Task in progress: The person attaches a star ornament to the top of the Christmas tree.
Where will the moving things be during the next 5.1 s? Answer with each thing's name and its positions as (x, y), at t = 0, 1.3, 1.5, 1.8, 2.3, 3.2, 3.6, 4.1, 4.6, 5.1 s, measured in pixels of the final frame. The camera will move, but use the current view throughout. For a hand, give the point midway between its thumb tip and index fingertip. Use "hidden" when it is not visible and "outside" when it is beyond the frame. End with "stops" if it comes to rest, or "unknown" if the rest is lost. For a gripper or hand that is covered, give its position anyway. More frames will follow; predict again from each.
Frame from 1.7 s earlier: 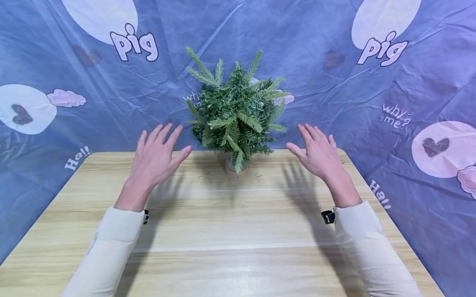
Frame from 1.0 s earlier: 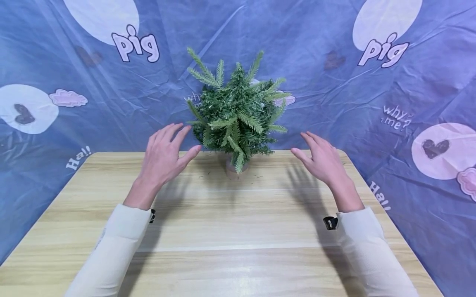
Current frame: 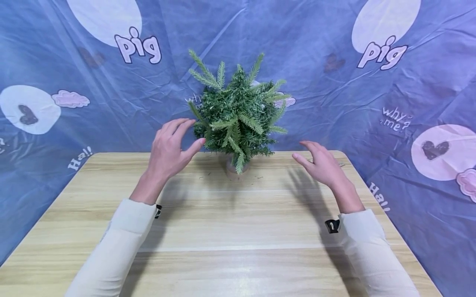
left hand: (203, 131) (207, 117) (208, 114) (207, 110) (209, 103) (219, 95) (223, 91) (230, 86) (238, 89) (241, 95)
right hand: (303, 148) (313, 153) (315, 154) (317, 155) (320, 156) (325, 156) (327, 155) (329, 157) (330, 159) (333, 160)

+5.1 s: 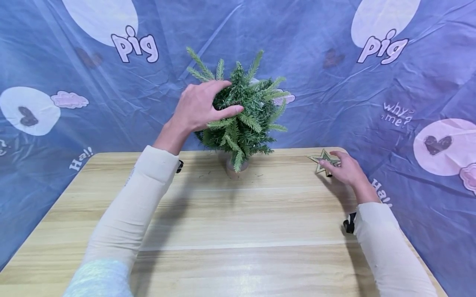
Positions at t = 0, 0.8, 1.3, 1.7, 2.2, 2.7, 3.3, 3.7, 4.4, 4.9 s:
gold star tree topper: (324, 162) (324, 162) (324, 162) (324, 162) (324, 162) (324, 162) (324, 161) (325, 162) (324, 159) (321, 152)
right hand: (333, 156) (336, 159) (338, 160) (342, 161) (346, 164) (346, 165) (346, 166) (347, 168) (345, 161) (342, 153)

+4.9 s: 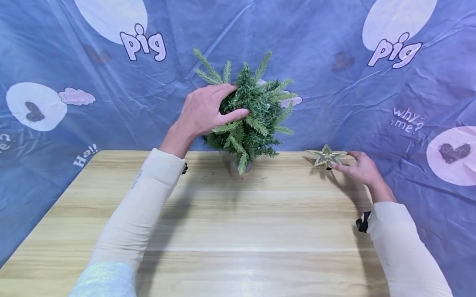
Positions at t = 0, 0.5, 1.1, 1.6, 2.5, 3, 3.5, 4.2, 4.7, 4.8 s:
gold star tree topper: (326, 156) (322, 147) (320, 147) (318, 142) (314, 134) (315, 123) (323, 114) (321, 100) (316, 95) (316, 95)
right hand: (348, 158) (345, 150) (343, 148) unknown

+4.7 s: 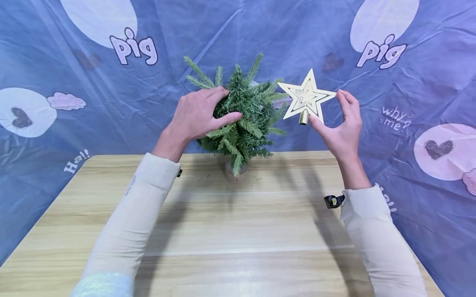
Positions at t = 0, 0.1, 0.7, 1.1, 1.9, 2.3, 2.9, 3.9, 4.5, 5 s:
gold star tree topper: (307, 97) (307, 97) (301, 94) (293, 92) (284, 84) (278, 78) (273, 70) (267, 62) (256, 53) (254, 49)
right hand: (331, 103) (331, 102) (323, 100) (315, 98) (305, 89) (299, 83) (293, 74) (287, 64) (275, 56) (273, 53)

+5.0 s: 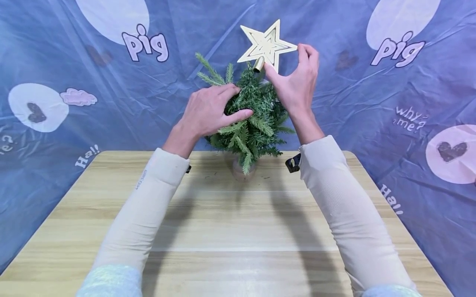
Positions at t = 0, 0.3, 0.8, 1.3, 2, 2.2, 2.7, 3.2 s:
gold star tree topper: (266, 46) (264, 44) (260, 43) (261, 44) (256, 51) (253, 48) stops
right hand: (286, 50) (284, 48) (279, 51) (279, 56) (276, 60) (274, 57) stops

